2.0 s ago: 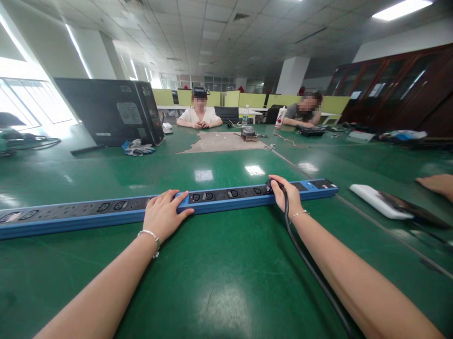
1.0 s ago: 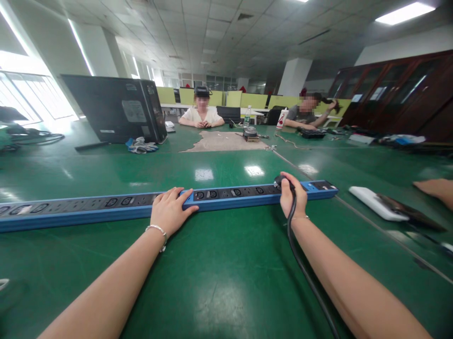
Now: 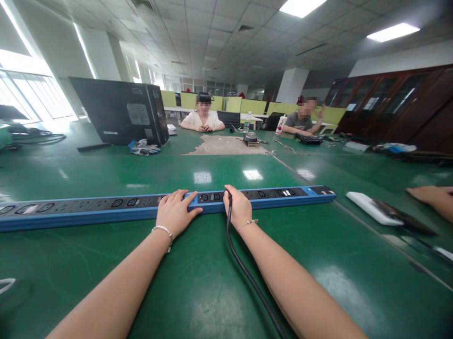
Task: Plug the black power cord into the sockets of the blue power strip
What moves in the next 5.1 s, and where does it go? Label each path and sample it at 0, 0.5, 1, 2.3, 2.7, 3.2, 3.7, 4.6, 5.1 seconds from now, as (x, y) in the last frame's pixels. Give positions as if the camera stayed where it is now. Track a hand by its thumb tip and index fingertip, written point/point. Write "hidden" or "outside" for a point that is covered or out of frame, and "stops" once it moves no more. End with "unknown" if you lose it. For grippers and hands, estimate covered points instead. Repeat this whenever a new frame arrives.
black power cord with plug: (230, 199) (231, 203) (231, 204) (233, 191) (180, 192) (181, 200) (186, 206) (129, 201) (135, 207)
left hand: (200, 208)/(196, 193) (205, 208)/(203, 188) (228, 203)/(234, 191) (235, 191)/(236, 181) (193, 190)/(190, 181) (191, 198)/(191, 190) (194, 201)/(194, 194) (144, 197)/(142, 189) (149, 203)/(148, 195)
right hand: (227, 193)/(224, 186) (229, 204)/(225, 187) stops

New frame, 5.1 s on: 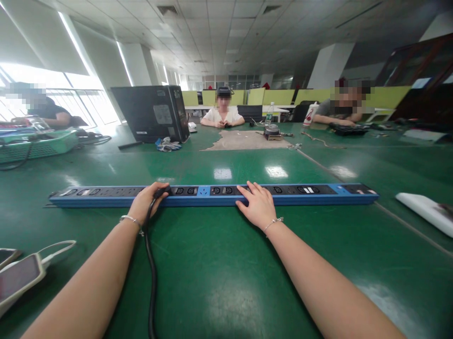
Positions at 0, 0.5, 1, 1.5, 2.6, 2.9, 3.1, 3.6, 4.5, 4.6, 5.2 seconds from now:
black power cord with plug: (156, 196) (157, 197) (167, 187) (197, 191) (202, 196) (202, 198) (200, 195) (226, 190) (240, 197) stops
left hand: (167, 193)/(167, 186) (167, 194)/(168, 186) (177, 185)/(175, 177) (203, 189)/(204, 182) (207, 193)/(210, 192) (207, 193)/(209, 191) (206, 193)/(208, 186) (233, 189)/(234, 179) (238, 188)/(242, 183) (237, 190)/(241, 181) (232, 200)/(227, 186)

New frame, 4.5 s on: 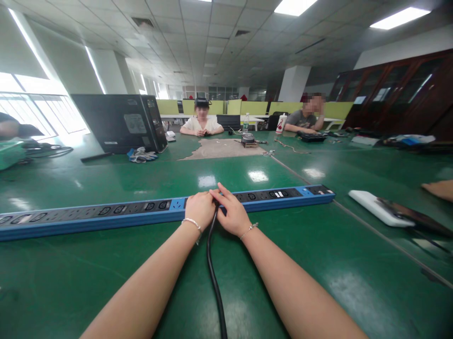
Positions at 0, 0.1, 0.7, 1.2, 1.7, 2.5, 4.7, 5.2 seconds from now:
black power cord with plug: (216, 206) (216, 205) (217, 206) (227, 196) (280, 195) (271, 200) (326, 188) (322, 191)
left hand: (213, 198)/(218, 192) (213, 200)/(217, 190) (208, 210)/(204, 196) stops
right hand: (219, 208)/(210, 191) (218, 207)/(212, 191) (215, 202)/(210, 197) (223, 194)/(219, 187) (268, 190)/(267, 186) (263, 196)/(261, 192) (315, 185)/(313, 182) (310, 186)/(309, 183)

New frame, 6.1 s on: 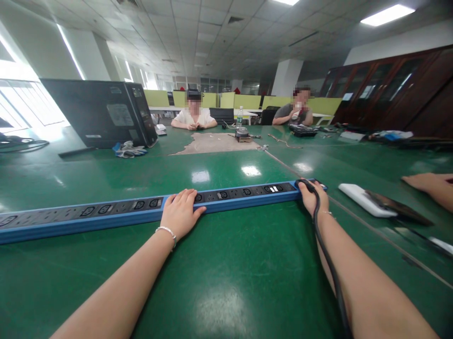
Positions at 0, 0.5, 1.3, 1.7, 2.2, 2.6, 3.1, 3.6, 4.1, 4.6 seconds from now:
black power cord with plug: (311, 187) (308, 187) (304, 185) (304, 185) (306, 185) (302, 189) (307, 183) (271, 188) (268, 194) (271, 190)

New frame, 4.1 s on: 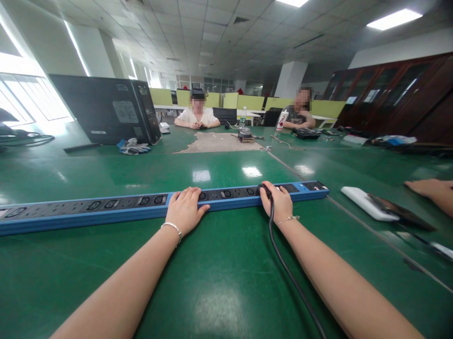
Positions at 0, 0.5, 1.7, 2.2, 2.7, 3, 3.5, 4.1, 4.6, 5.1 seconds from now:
black power cord with plug: (270, 195) (273, 191) (221, 194) (219, 193) (218, 194) (226, 194) (219, 194) (224, 192) (216, 195) (219, 200)
left hand: (207, 205)/(202, 191) (207, 205)/(202, 191) (207, 205)/(202, 191) (207, 205)/(203, 191) (207, 205)/(201, 190) (208, 205)/(199, 188) (208, 205)/(200, 189) (208, 206)/(200, 190) (208, 205)/(201, 190) (209, 205)/(212, 187)
right hand: (262, 190)/(261, 184) (267, 185)/(265, 182) (215, 190)/(215, 185) (214, 188)/(216, 184) (214, 189)/(217, 185) (218, 191)/(220, 185) (212, 191)/(214, 184) (214, 190)/(214, 183) (210, 191)/(213, 186) (216, 201)/(214, 186)

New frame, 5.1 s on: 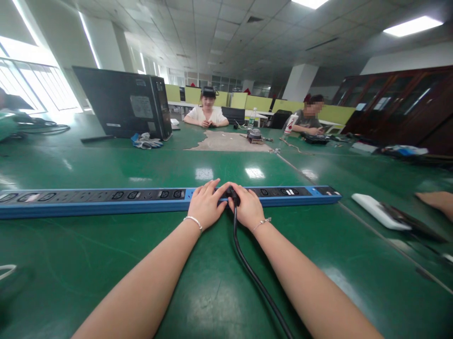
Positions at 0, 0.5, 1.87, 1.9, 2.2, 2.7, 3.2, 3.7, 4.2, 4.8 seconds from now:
black power cord with plug: (235, 199) (235, 202) (180, 192) (180, 192) (181, 193) (187, 200) (187, 198) (186, 198) (142, 181) (132, 196)
left hand: (226, 203)/(229, 185) (231, 199)/(236, 191) (192, 191)/(192, 182) (192, 191)/(192, 182) (193, 192)/(193, 183) (195, 196)/(198, 187) (198, 195)/(197, 187) (197, 196)/(196, 187) (160, 178)/(154, 167) (151, 192)/(151, 182)

